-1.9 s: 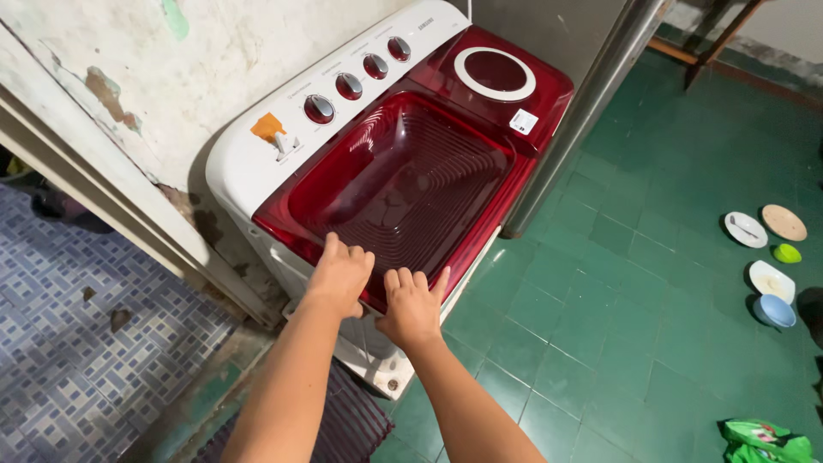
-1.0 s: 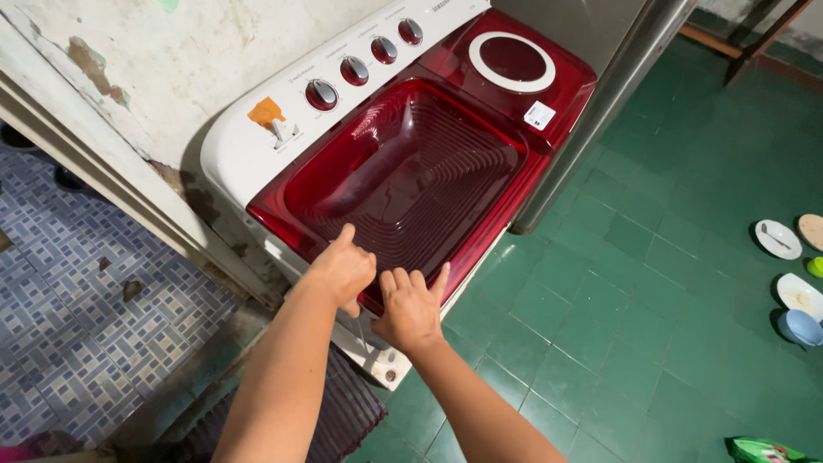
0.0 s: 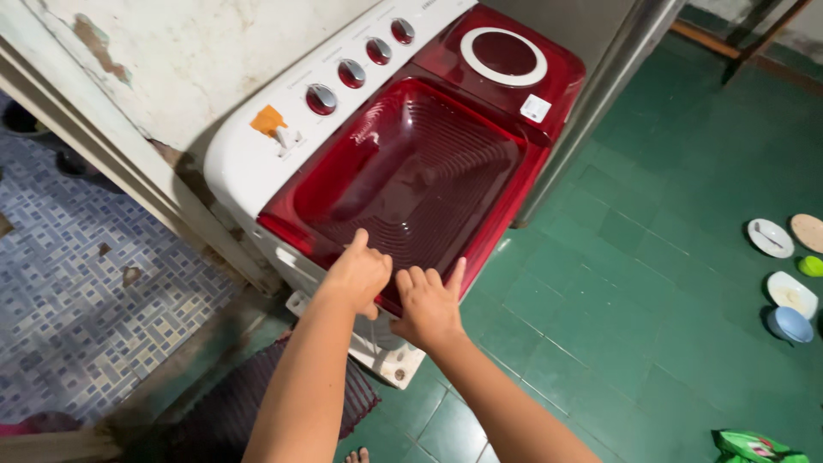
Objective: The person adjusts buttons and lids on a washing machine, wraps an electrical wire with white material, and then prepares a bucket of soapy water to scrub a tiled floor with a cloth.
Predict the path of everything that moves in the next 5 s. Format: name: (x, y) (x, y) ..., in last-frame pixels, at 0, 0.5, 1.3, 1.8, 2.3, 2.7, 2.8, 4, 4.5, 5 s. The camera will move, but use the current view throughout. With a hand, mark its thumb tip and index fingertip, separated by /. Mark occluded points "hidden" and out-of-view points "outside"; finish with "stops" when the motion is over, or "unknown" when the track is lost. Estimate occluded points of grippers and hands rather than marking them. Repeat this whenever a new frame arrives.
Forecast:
red and white twin-tub washing machine: (403, 157) (392, 153) (385, 148) (391, 152) (398, 155) (424, 177) (430, 187) (494, 254) (484, 252) (489, 247)
left hand: (367, 317)/(369, 262) (323, 233)/(307, 199) (308, 196)/(269, 133) (315, 217)/(238, 217) (317, 221)/(243, 222) (352, 252)/(274, 258) (363, 265)/(283, 273) (467, 356)/(379, 340) (390, 327)/(355, 274) (379, 293)/(322, 280)
right hand: (399, 322)/(405, 286) (327, 289)/(336, 232) (339, 274)/(310, 217) (352, 294)/(354, 257) (360, 298)/(359, 261) (400, 334)/(398, 292) (414, 344)/(411, 303) (522, 402)/(512, 355) (425, 416)/(445, 333) (424, 402)/(451, 346)

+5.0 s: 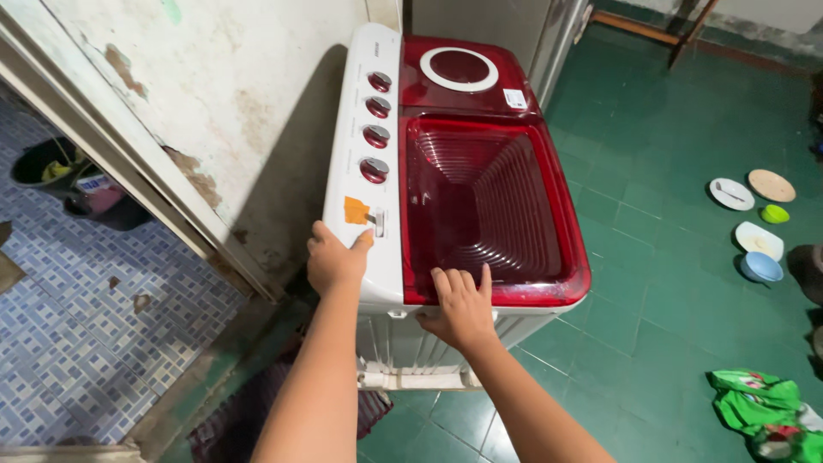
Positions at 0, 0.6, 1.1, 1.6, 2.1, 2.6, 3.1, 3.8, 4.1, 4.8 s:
red and white twin-tub washing machine: (455, 183) (464, 193) (523, 215) (542, 222) (542, 221) (505, 193) (490, 189) (491, 198) (488, 206) (498, 210)
left hand: (372, 234)/(324, 230) (374, 239)/(325, 245) (456, 280)/(408, 290) (485, 294)/(425, 291) (491, 296)/(447, 270) (417, 236)/(404, 216) (425, 189)/(377, 183) (427, 200)/(395, 194) (425, 214)/(391, 210) (436, 238)/(405, 244)
right hand: (421, 320)/(437, 269) (496, 310)/(524, 285) (585, 322)/(602, 289) (604, 316)/(606, 272) (532, 322)/(530, 281) (426, 235)/(441, 207) (428, 256)/(430, 196) (433, 265)/(436, 211) (431, 289)/(435, 229) (449, 333)/(451, 267)

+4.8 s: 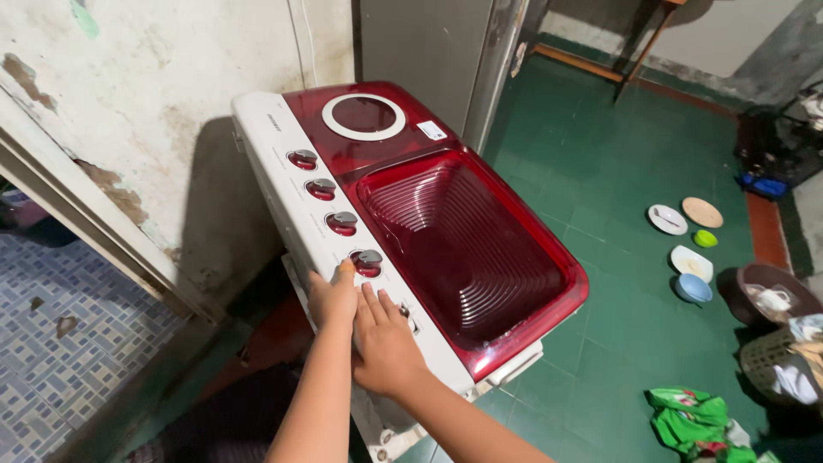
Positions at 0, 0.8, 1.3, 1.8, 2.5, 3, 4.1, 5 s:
red and white twin-tub washing machine: (405, 234) (401, 230) (379, 234) (370, 238) (357, 258) (412, 274) (386, 236) (386, 234)
left hand: (348, 261)/(321, 267) (325, 252)/(307, 263) (284, 236)/(270, 246) (282, 244)/(264, 240) (344, 334)/(317, 290) (475, 304)/(445, 258) (271, 292)/(263, 288) (308, 279)/(280, 279)
right hand: (349, 357)/(352, 291) (332, 337)/(339, 282) (277, 331)/(292, 274) (269, 321)/(295, 268) (345, 377)/(337, 310) (499, 333)/(507, 275) (278, 354)/(299, 273) (285, 360)/(316, 286)

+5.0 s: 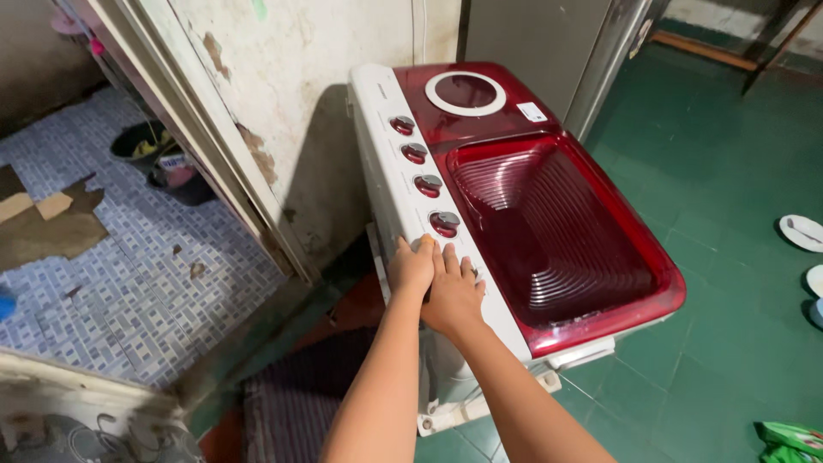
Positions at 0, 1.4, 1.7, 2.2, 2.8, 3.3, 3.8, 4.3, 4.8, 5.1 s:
red and white twin-tub washing machine: (496, 206) (478, 204) stops
left hand: (428, 237)/(399, 237) (612, 190)/(587, 135) (751, 139)/(719, 63) (739, 61)/outside outside outside outside outside outside outside
right hand: (408, 303)/(438, 242) (641, 196)/(653, 120) (776, 149)/outside (796, 50)/outside outside outside outside outside outside outside

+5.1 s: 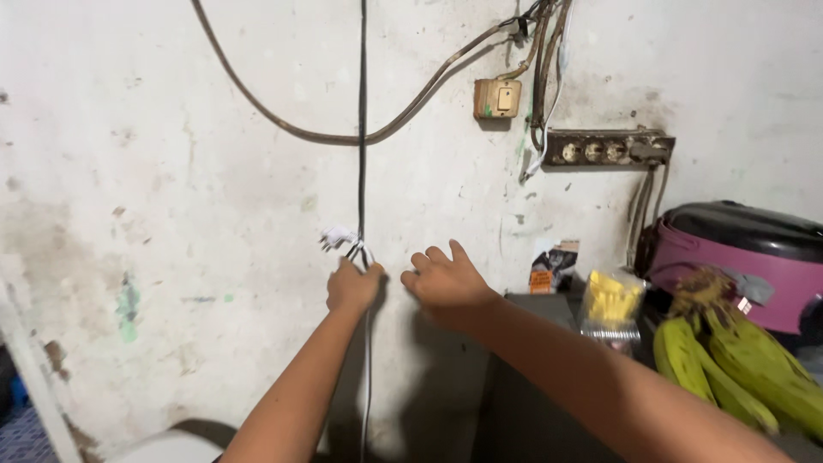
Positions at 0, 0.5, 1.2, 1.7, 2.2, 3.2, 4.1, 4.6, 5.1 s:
white power cord plug tied with black strap: (342, 239) (417, 230) (577, 161) (567, 152) stops
left hand: (380, 268)/(343, 263) (431, 227)/(419, 224) (562, 167)/(550, 173) (563, 164)/(552, 168) (562, 162)/(552, 169) (567, 161)/(556, 164) (565, 161)/(557, 164) (559, 160)/(551, 166) (568, 161)/(557, 166)
right hand: (431, 301)/(415, 281) (505, 227)/(508, 216) (606, 175)/(603, 151) (586, 155)/(586, 154) (591, 159)/(589, 155) (591, 160)/(590, 156) (588, 158)/(589, 156) (589, 163)/(588, 158) (585, 157)/(587, 155)

